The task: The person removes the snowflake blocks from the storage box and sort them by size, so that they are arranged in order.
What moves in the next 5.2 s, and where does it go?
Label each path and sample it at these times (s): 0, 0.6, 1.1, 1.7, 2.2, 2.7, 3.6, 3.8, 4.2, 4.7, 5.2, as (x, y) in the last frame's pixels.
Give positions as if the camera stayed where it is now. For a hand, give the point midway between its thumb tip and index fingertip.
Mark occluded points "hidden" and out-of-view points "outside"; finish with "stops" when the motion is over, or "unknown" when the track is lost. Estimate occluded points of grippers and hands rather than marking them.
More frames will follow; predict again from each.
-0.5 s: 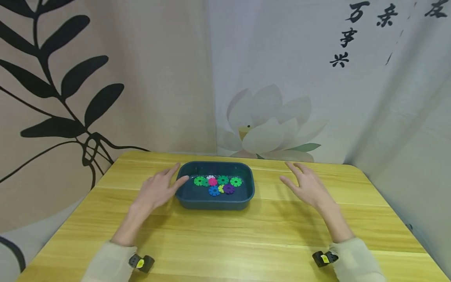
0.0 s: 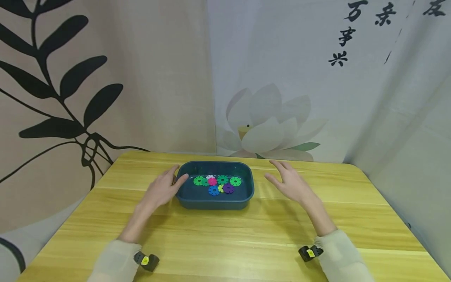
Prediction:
yellow snowflake block: (221, 189) (221, 189) (221, 189) (221, 189) (221, 189) (221, 188) (221, 187) (220, 184) (219, 176) (227, 171) (238, 165)
right hand: (264, 167) (248, 167) (231, 170) (220, 177) (214, 184) (217, 188) (216, 188) (215, 186) (216, 176) (224, 171) (236, 166)

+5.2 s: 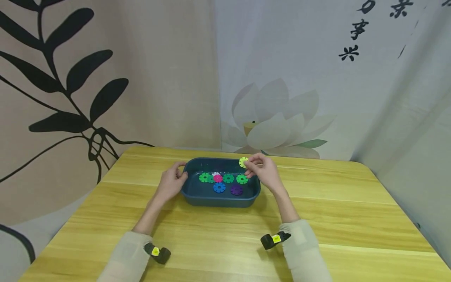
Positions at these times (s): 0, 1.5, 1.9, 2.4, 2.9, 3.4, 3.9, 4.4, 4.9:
yellow snowflake block: (244, 162) (266, 179) (266, 182) stops
right hand: (241, 163) (264, 178) (265, 180) (265, 181) (266, 176) (262, 168) (250, 164) (235, 167) (224, 171)

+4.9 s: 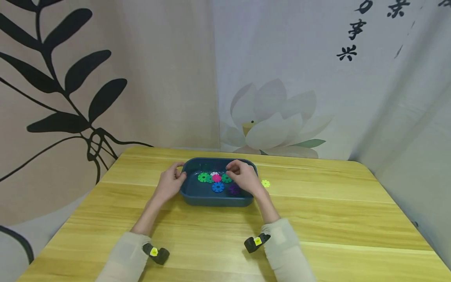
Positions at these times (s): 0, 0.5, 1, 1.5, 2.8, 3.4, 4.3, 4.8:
pink snowflake block: (216, 179) (216, 179) (216, 178) (216, 178) (227, 167) (244, 161) (271, 170) (275, 182)
right hand: (222, 171) (213, 172) (210, 173) (210, 178) (224, 167) (241, 160) (269, 169) (274, 180)

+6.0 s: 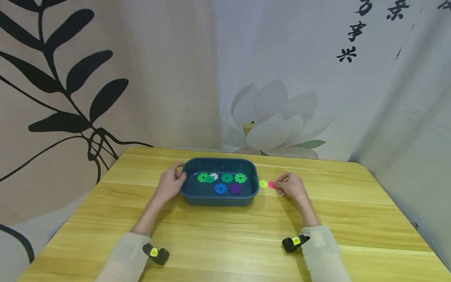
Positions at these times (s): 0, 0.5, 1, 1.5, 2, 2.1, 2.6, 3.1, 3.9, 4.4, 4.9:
teal green snowflake block: (210, 179) (210, 179) (210, 179) (210, 179) (210, 179) (210, 179) (210, 179) (210, 179) (209, 180) (212, 171) (231, 165)
right hand: (272, 183) (270, 177) (258, 169) (238, 170) (221, 173) (218, 173) (207, 172) (205, 174) (204, 181) (208, 170) (227, 163)

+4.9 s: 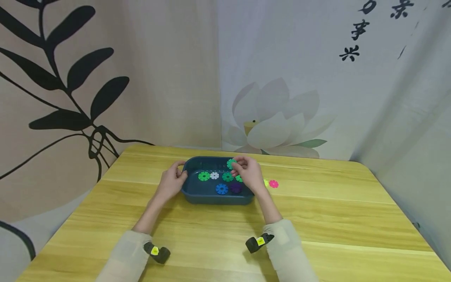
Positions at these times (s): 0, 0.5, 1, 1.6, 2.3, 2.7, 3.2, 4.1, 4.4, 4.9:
teal green snowflake block: (232, 164) (251, 162) (269, 166) (284, 178) (284, 184) stops
right hand: (228, 162) (249, 161) (265, 164) (281, 176) (282, 183) (281, 183) (280, 173) (251, 167) (242, 169) (224, 172)

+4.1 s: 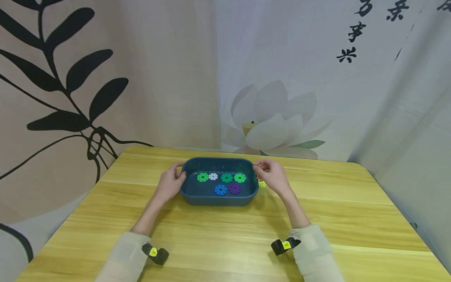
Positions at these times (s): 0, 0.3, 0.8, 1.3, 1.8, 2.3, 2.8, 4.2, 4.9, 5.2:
white snowflake block: (213, 176) (213, 176) (213, 176) (213, 176) (213, 176) (212, 176) (211, 181) (234, 166) (257, 165) (269, 169)
right hand: (250, 168) (241, 169) (223, 173) (213, 172) (208, 173) (208, 175) (208, 180) (231, 166) (255, 166) (267, 170)

